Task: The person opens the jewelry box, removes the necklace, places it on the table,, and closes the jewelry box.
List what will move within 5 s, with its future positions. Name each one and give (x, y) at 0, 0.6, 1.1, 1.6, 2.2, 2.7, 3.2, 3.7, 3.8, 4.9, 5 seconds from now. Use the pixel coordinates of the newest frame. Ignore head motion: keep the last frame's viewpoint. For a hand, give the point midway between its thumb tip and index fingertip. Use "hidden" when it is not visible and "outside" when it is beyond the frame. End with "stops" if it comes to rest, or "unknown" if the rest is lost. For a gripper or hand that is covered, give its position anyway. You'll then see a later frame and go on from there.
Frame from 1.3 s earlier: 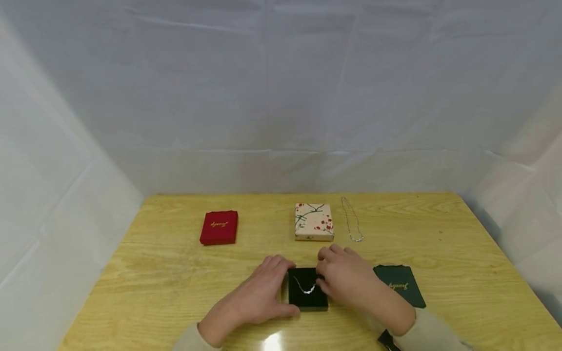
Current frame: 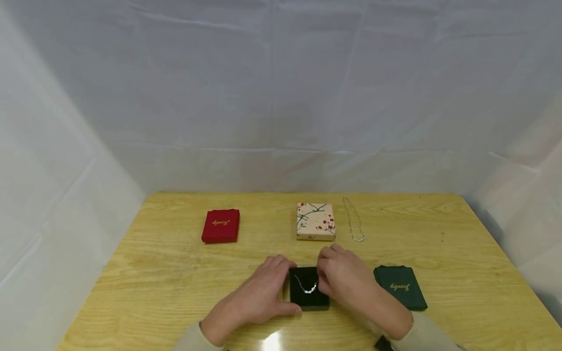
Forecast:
silver necklace: (309, 289) (310, 295) (310, 295) (310, 287) (311, 282) (311, 280) (311, 281) (308, 280) (308, 280) (307, 275) (307, 275)
black foam insert: (308, 286) (309, 288) (309, 288) (309, 280) (310, 276) stops
left hand: (292, 283) (292, 284) (292, 285) (291, 286) (291, 271) stops
right hand: (314, 273) (313, 277) (308, 274) (311, 263) (312, 254) (312, 251) (312, 252) (304, 276) stops

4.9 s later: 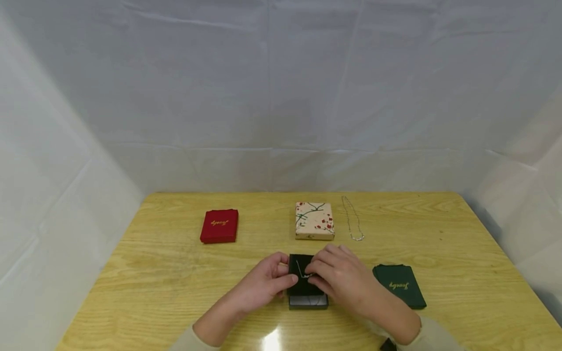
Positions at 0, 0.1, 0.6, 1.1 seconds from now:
silver necklace: (306, 275) (306, 275) (305, 273) (303, 261)
right hand: (300, 274) (300, 275) (301, 274) (299, 257)

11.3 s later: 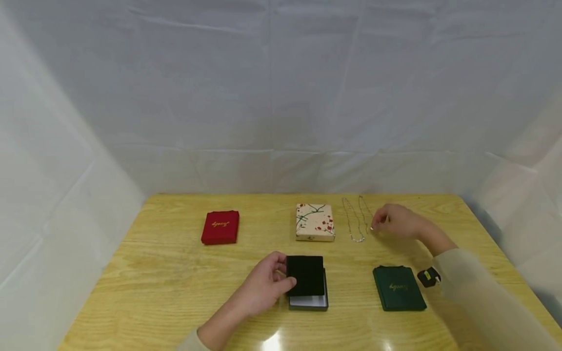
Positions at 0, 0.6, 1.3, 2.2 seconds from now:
right hand: (362, 226) (361, 237) (361, 235) (344, 233)

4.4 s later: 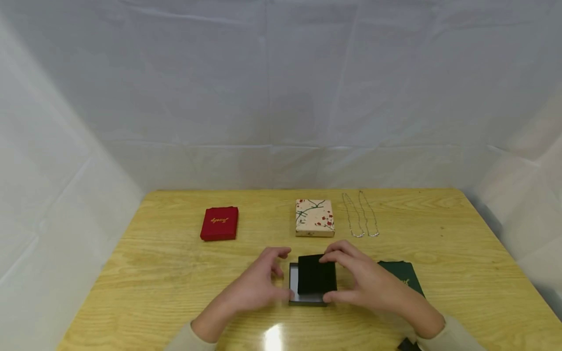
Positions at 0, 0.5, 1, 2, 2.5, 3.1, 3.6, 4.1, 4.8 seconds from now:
black foam insert: (317, 274) (320, 278) (321, 280) (308, 282) stops
left hand: (285, 267) (287, 276) stops
right hand: (313, 275) (315, 278) (314, 281) (305, 284) (304, 285) (305, 283) (305, 282) (306, 280) (337, 268)

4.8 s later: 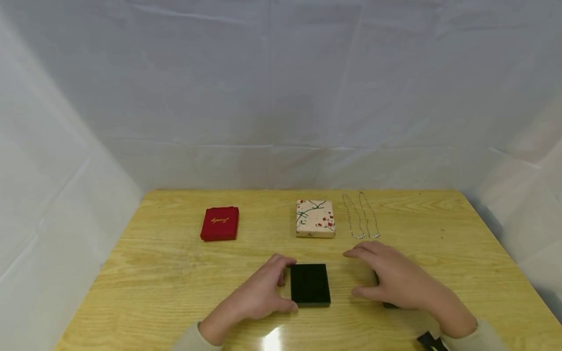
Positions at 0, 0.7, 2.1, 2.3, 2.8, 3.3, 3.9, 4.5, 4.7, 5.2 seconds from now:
green jewelry box lid: (393, 290) (399, 285) (391, 279) (383, 275) (354, 273) (325, 277) (312, 282) stops
right hand: (338, 269) (371, 278) (371, 276) (363, 273) (340, 270) (314, 273) (303, 277) (299, 279) stops

